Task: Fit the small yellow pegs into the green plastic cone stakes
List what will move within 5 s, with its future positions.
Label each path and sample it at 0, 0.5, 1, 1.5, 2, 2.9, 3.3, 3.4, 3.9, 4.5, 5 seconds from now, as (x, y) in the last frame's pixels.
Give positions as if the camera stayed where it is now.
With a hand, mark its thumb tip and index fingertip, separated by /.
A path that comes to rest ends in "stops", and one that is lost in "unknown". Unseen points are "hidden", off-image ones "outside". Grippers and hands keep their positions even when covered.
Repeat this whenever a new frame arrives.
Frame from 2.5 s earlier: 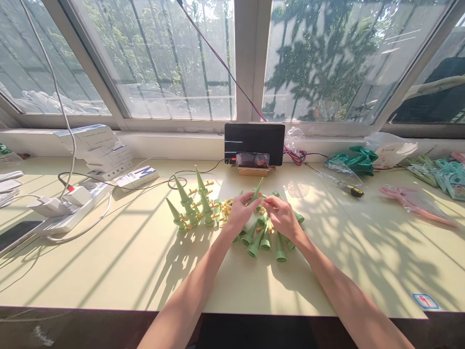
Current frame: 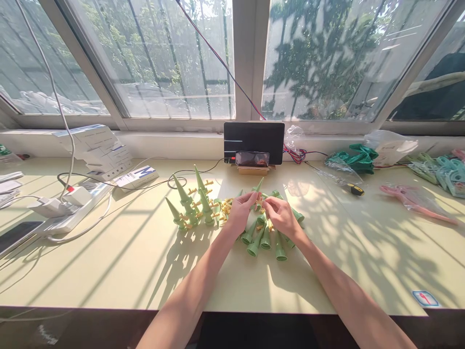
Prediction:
green plastic cone stake: (257, 191) (258, 190) (256, 190) (258, 195) (143, 183) (167, 196) stops
small yellow peg: (261, 198) (262, 198) (235, 194) (201, 189) (155, 182) hidden hidden hidden hidden hidden hidden
left hand: (260, 193)/(263, 196) (261, 193)/(264, 196) (260, 193)/(260, 196) (263, 201)/(264, 201) (154, 185)/(146, 183) (174, 199)/(168, 199) (171, 200)/(165, 197) (163, 200)/(157, 195) (257, 201)/(261, 202) (257, 209)/(258, 204) (255, 206)/(256, 206)
right hand: (263, 203)/(262, 211) (262, 203)/(264, 212) (270, 194)/(273, 206) (267, 199)/(275, 212) (265, 200)/(273, 214) (265, 200)/(275, 213) (265, 201)/(272, 215) (265, 200)/(272, 214) (269, 197)/(268, 206) (267, 199)/(267, 206) (265, 200)/(267, 209)

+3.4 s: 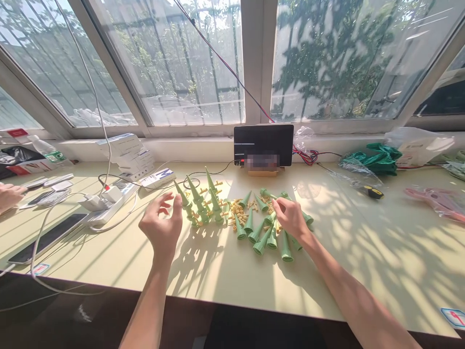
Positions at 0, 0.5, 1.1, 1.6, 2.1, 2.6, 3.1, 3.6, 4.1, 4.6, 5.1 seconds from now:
green plastic cone stake: hidden hidden hidden hidden hidden hidden (265, 194) (264, 191) (265, 191) (259, 188) (255, 187)
left hand: (179, 198)/(173, 193) (265, 201)/(269, 202) (265, 209)/(267, 204) (263, 206)/(265, 206) (262, 198)/(266, 197) (269, 199)/(273, 199) (269, 196)/(267, 201) (271, 199)/(265, 199) (269, 197)/(269, 194) (264, 194)/(260, 193) (258, 192)/(256, 191)
right hand: (273, 200)/(280, 215) (276, 197)/(276, 207) (275, 200)/(275, 207) (273, 201)/(275, 209) (273, 199)/(273, 207) (273, 198)/(268, 198) (268, 202)/(269, 198) (265, 207)/(268, 194) (266, 206)/(269, 193) (274, 198)/(274, 192) (277, 201)/(275, 197)

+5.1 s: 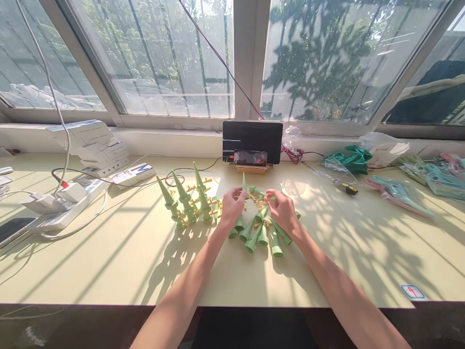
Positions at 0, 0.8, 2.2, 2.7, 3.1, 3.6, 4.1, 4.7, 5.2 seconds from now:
green plastic cone stake: (244, 185) (243, 184) (253, 185) (259, 188) (260, 188) (258, 188) (259, 188) (257, 188) (255, 187)
left hand: (248, 190)/(245, 189) (246, 187)/(246, 187) (254, 190)/(256, 187) (260, 194)/(261, 191) (262, 195)/(261, 192) (260, 194)/(258, 192) stops
right hand: (267, 198)/(264, 195) (253, 222)/(259, 228) (269, 192)/(267, 190) (266, 194)/(265, 196) (266, 195)/(264, 198) (267, 195)/(263, 196) (269, 193)/(268, 195) (266, 195)/(266, 195) (265, 196)/(265, 197)

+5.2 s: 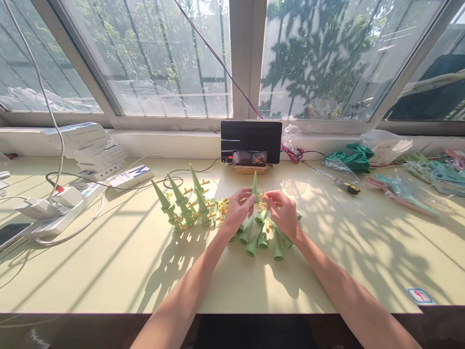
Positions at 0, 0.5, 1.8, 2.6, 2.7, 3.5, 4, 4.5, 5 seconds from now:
left hand: (258, 194)/(256, 191) (260, 194)/(257, 191) (261, 198)/(261, 191) (256, 193)/(255, 191) (256, 193)/(255, 191) (259, 194)/(256, 190) (262, 198)/(257, 190) (262, 201)/(260, 191) (264, 202)/(263, 191)
right hand: (265, 197)/(265, 198) (264, 197)/(265, 201) (267, 196)/(270, 208) (261, 200)/(262, 199) (261, 199)/(262, 199) (263, 198)/(264, 199) (266, 196)/(266, 201) (268, 195)/(271, 208) (268, 193)/(275, 210)

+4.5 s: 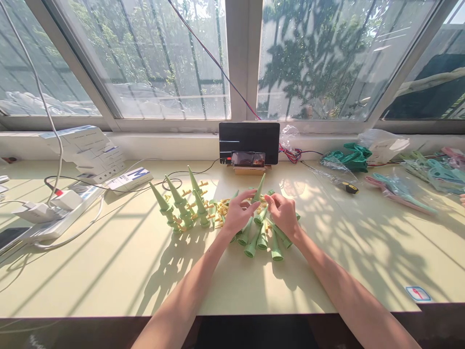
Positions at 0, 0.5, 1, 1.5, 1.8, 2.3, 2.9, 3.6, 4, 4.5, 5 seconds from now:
left hand: (261, 202)/(259, 192) (262, 202)/(261, 192) (257, 195)/(256, 194) (253, 194)/(256, 197) (256, 195)/(257, 198) (259, 198)/(256, 191) (260, 200)/(258, 190) (255, 196)/(253, 194) (255, 195)/(253, 194) (257, 196)/(253, 195) (259, 198)/(254, 194)
right hand: (266, 195)/(269, 208) (266, 193)/(273, 211) (260, 199)/(259, 195) (261, 199)/(257, 197) (262, 199)/(259, 199) (262, 198)/(264, 208) (262, 195)/(265, 210) (256, 203)/(259, 198) (257, 201)/(260, 197) (260, 200)/(260, 201) (262, 199)/(264, 203)

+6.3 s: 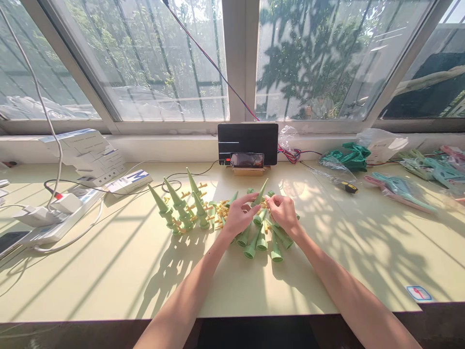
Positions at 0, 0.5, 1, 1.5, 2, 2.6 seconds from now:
left hand: (261, 205)/(261, 194) (255, 198)/(253, 194) (256, 198)/(254, 197) (261, 200)/(255, 196) (261, 203)/(256, 193) (254, 195)/(252, 196)
right hand: (265, 195)/(270, 211) (258, 201)/(257, 199) (260, 199)/(258, 202) (261, 199)/(265, 211) (261, 197)/(266, 212) (257, 202)/(258, 196)

